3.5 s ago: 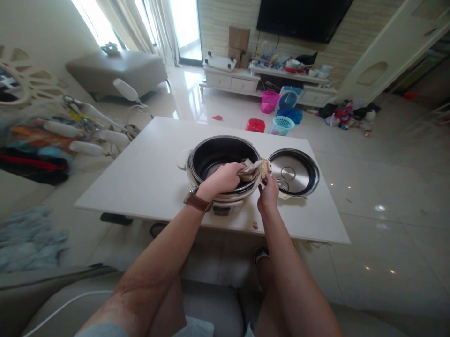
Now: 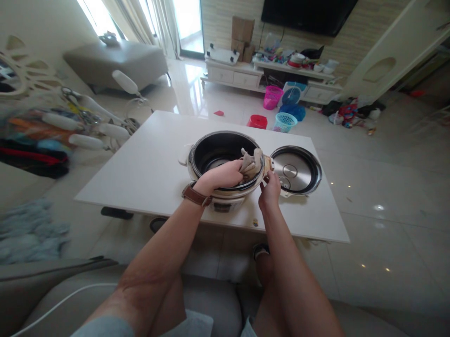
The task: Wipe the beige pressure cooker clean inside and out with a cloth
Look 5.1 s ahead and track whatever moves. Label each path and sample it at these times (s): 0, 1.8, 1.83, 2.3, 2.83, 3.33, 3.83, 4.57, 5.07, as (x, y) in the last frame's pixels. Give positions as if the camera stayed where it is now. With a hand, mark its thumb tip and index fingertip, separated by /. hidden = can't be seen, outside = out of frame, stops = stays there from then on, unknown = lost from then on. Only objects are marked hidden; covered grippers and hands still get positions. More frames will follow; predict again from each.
beige cloth: (250, 165) (258, 161) (257, 162) (240, 167) (253, 161) (244, 174) (246, 159) (243, 172) (246, 158)
left hand: (241, 177)/(251, 175) (244, 174)/(252, 169) (244, 174)/(252, 170) (222, 169)/(228, 171) (245, 173)/(251, 169) (229, 179)/(234, 183) (235, 167)/(246, 164) (227, 177)/(231, 177) (240, 168)/(249, 163)

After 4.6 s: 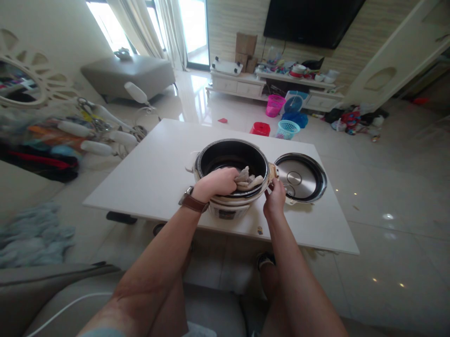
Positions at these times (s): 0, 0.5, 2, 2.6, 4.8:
beige cloth: (248, 179) (251, 165) (260, 174) (239, 164) (261, 167)
left hand: (232, 184)/(236, 184) (245, 176)/(254, 170) (243, 185)/(247, 184) (228, 168)/(234, 164) (250, 180)/(255, 175)

